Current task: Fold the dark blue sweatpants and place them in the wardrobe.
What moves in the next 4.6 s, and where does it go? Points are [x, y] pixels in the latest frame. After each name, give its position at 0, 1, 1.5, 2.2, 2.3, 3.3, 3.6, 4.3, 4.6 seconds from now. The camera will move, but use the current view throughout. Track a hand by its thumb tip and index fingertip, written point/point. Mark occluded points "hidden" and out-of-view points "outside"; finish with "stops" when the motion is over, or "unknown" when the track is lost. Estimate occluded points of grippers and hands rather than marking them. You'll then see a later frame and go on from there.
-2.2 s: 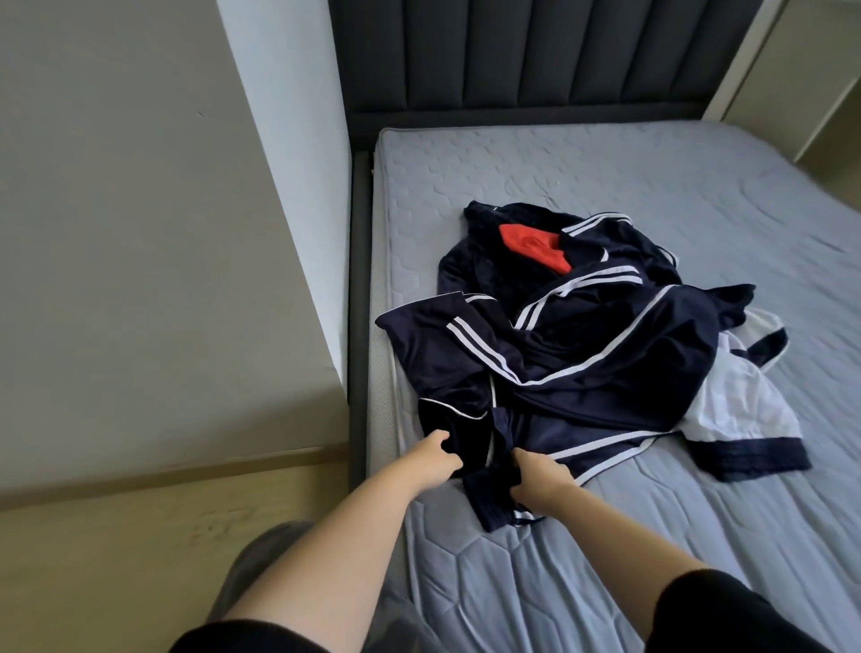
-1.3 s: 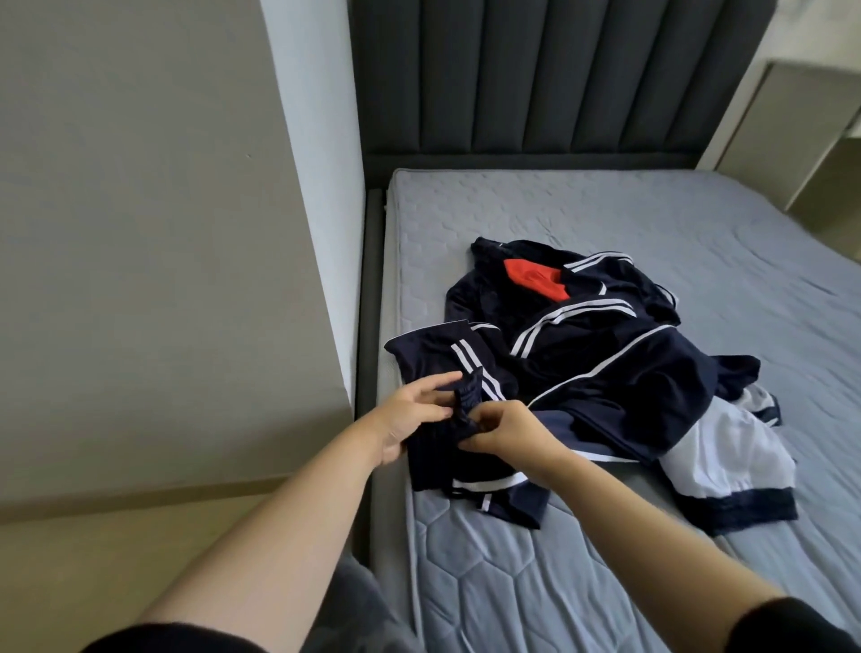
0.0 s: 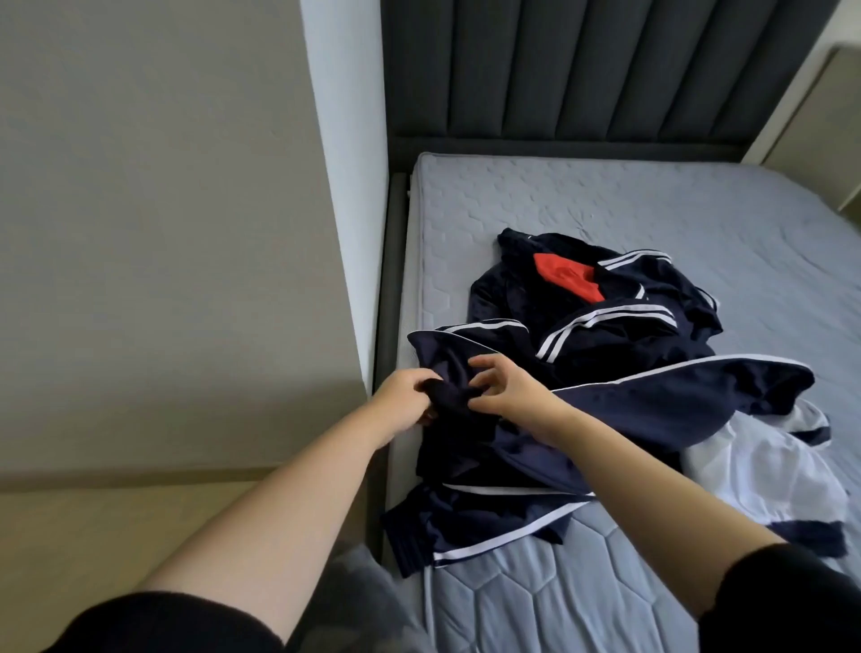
dark blue sweatpants with white stripes: [579, 411] [372, 407] [256, 448] outside outside outside outside outside outside
left hand: [423, 398]/[447, 396] [280, 309]/[279, 275] outside outside outside outside outside unknown
right hand: [472, 407]/[465, 371] [43, 34]/outside [203, 397]/[246, 379] outside outside outside outside outside outside

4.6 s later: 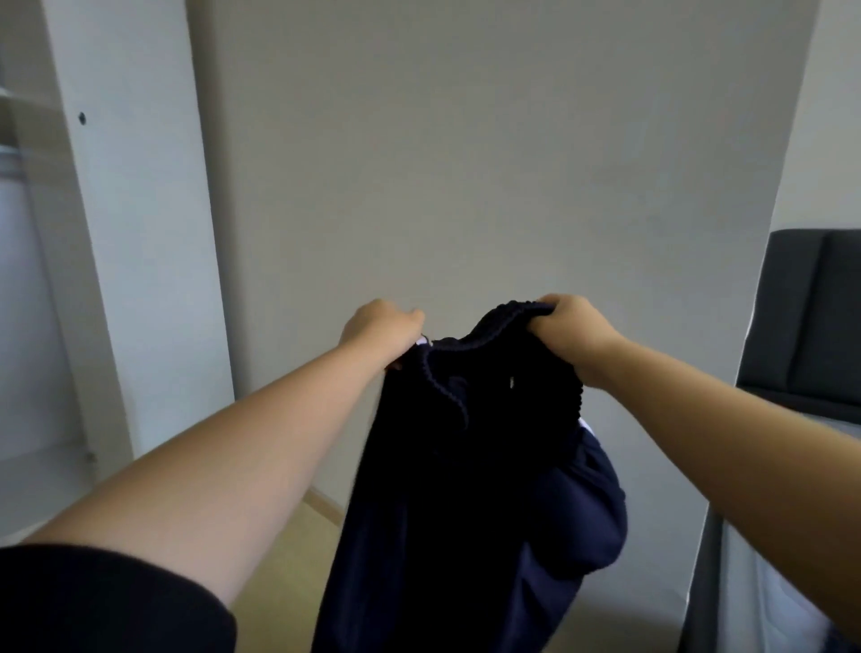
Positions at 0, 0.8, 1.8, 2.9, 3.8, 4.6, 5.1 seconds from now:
dark blue sweatpants with white stripes: [471, 485] [520, 488] [510, 497] [522, 497] [550, 534] [522, 534] [501, 519]
left hand: [414, 316]/[414, 343] [420, 330]/[416, 332] [415, 348]/[428, 341] [514, 375]/[509, 358] [531, 455]/[522, 419] [495, 403]/[500, 356] [513, 354]/[498, 356]
right hand: [533, 324]/[520, 326] [646, 352]/[628, 358] [624, 402]/[577, 378] [525, 353]/[518, 344] [555, 358]/[554, 367] [554, 375]/[572, 374] [526, 463]/[508, 479]

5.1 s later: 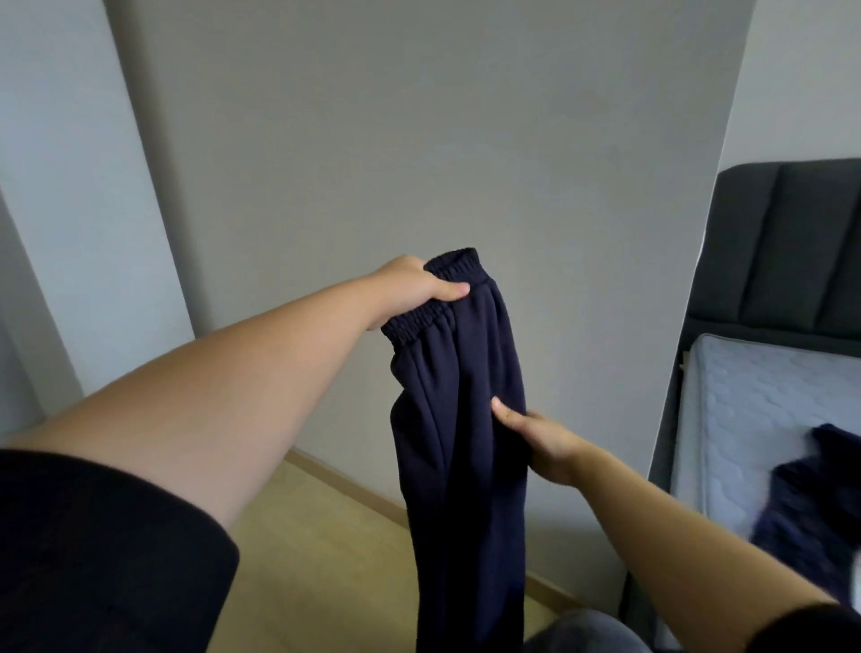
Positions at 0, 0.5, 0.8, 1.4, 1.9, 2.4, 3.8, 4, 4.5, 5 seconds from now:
dark blue sweatpants with white stripes: [464, 451] [617, 305] outside outside outside outside outside outside outside outside
left hand: [469, 292]/[455, 296] [522, 187]/[509, 203] [825, 86]/[791, 115] [741, 368]/[738, 376] [556, 524]/[551, 515] [711, 624]/[709, 596] [827, 634]/outside [799, 629]/[803, 642] [807, 632]/outside outside
right hand: [486, 398]/[472, 416] [673, 168]/[662, 213] outside outside [722, 625]/[738, 601] outside/[788, 643] outside outside outside outside

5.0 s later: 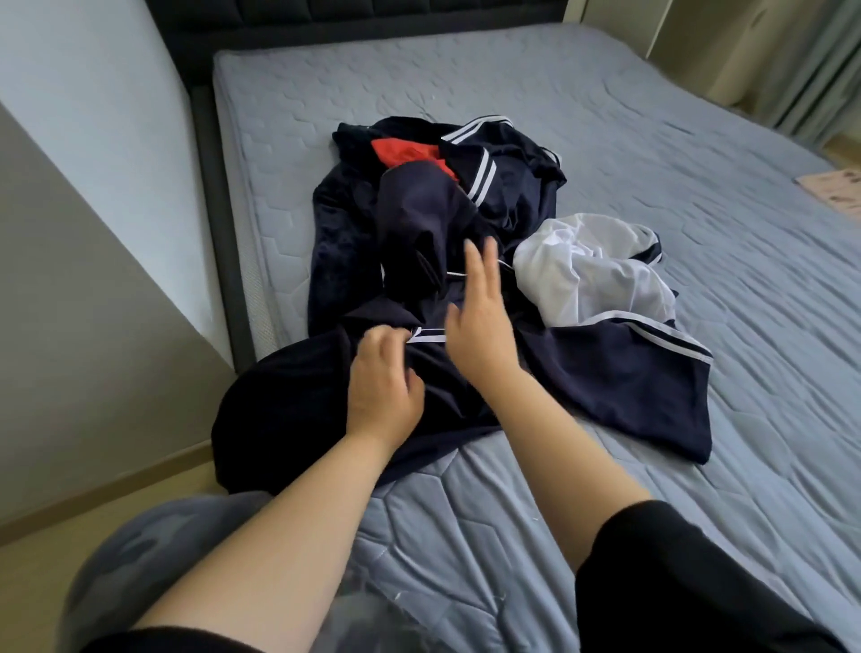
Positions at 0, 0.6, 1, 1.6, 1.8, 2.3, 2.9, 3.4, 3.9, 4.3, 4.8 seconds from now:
dark blue sweatpants with white stripes: [437, 377] [453, 382] [462, 382] [469, 387] [471, 391] [468, 390] [460, 411] [454, 417] [460, 404] [461, 404] [475, 405]
left hand: [408, 372]/[407, 335] [429, 446]/[450, 438] [492, 444]/[511, 428] [506, 454]/[533, 437] [479, 466]/[509, 465] [444, 457]/[470, 439] [480, 458]/[477, 490] [478, 510]/[476, 508] [491, 445]/[490, 437] [510, 435]/[521, 387] [445, 380]/[460, 340]
right hand: [456, 310]/[466, 245] [742, 447]/[750, 442] [709, 440]/[672, 419] [809, 473]/[776, 484] [747, 437]/[727, 452] [661, 432]/[650, 447] [645, 447]/[643, 448] [749, 448]/[759, 453] [667, 392]/[667, 358] [666, 336]/[691, 319] [563, 362]/[593, 330]

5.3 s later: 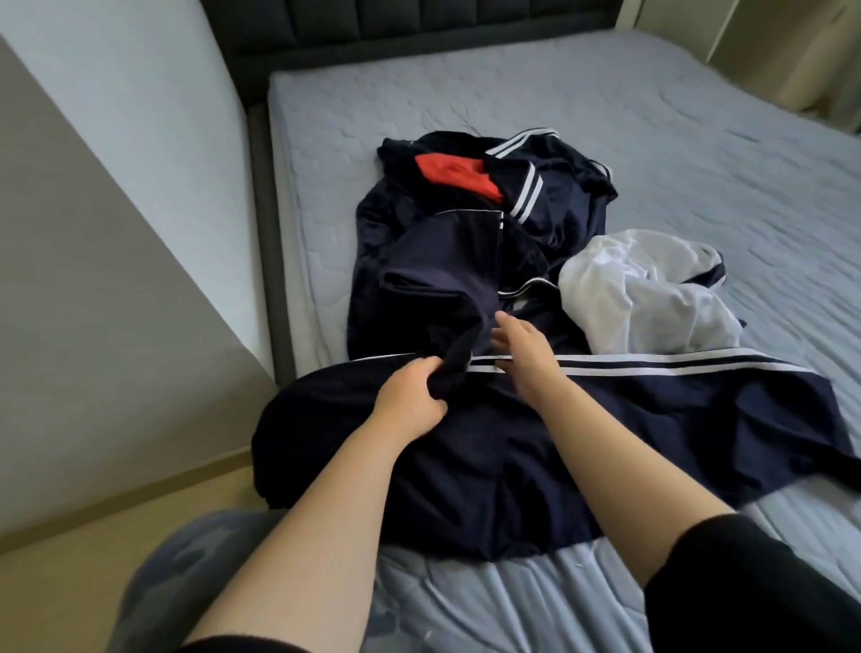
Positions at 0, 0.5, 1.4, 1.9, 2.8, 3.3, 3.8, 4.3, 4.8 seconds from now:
dark blue sweatpants with white stripes: [484, 431] [508, 430] [523, 431] [543, 424] [525, 443] [538, 448] [531, 460] [528, 457] [522, 456]
left hand: [440, 401]/[447, 368] [465, 450]/[485, 430] [512, 487]/[529, 478] [580, 480]/[600, 467] [598, 532]/[592, 497] [611, 542]/[595, 544] [562, 417]/[563, 376] [548, 426]/[562, 380] [617, 512]/[643, 466]
right hand: [493, 316]/[488, 321] [588, 378]/[581, 374] [775, 455]/[771, 443] [822, 403]/[829, 396] [843, 452]/[837, 475] [859, 479]/outside [831, 443]/[822, 437] outside [843, 496]/outside

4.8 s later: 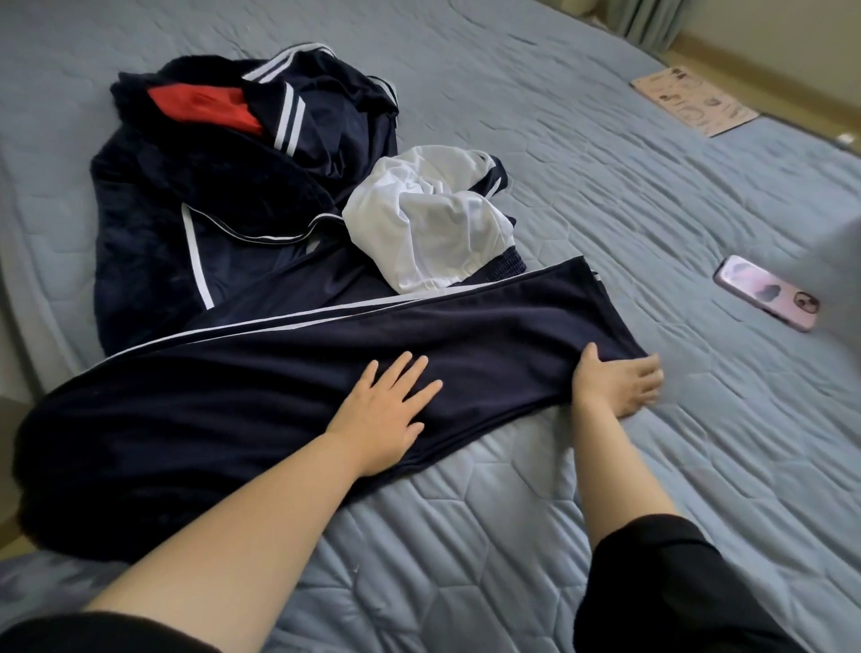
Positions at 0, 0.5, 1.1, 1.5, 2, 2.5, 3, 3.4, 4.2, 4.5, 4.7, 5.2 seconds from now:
dark blue sweatpants with white stripes: [336, 397] [340, 393] [352, 399] [286, 412] [238, 431] [187, 466] [320, 408] [304, 407] [288, 423] [229, 424] [196, 443] [278, 429]
left hand: [423, 420]/[439, 372] [384, 442]/[393, 393] [115, 487]/[98, 458] [54, 548]/[100, 548] outside outside [65, 441]/[51, 397] [15, 429]/[7, 419] [71, 429]/[80, 428] outside outside [131, 480]/[152, 484]
right hand: [594, 346]/[653, 360] [547, 369]/[596, 308] [285, 418]/[287, 369] [196, 429]/[193, 379] [122, 482]/[116, 419] [191, 353]/[169, 364] [188, 401]/[205, 400] [137, 410]/[123, 412] [198, 435]/[215, 374] [101, 429]/[128, 367] outside/[34, 407] [261, 381]/[258, 396]

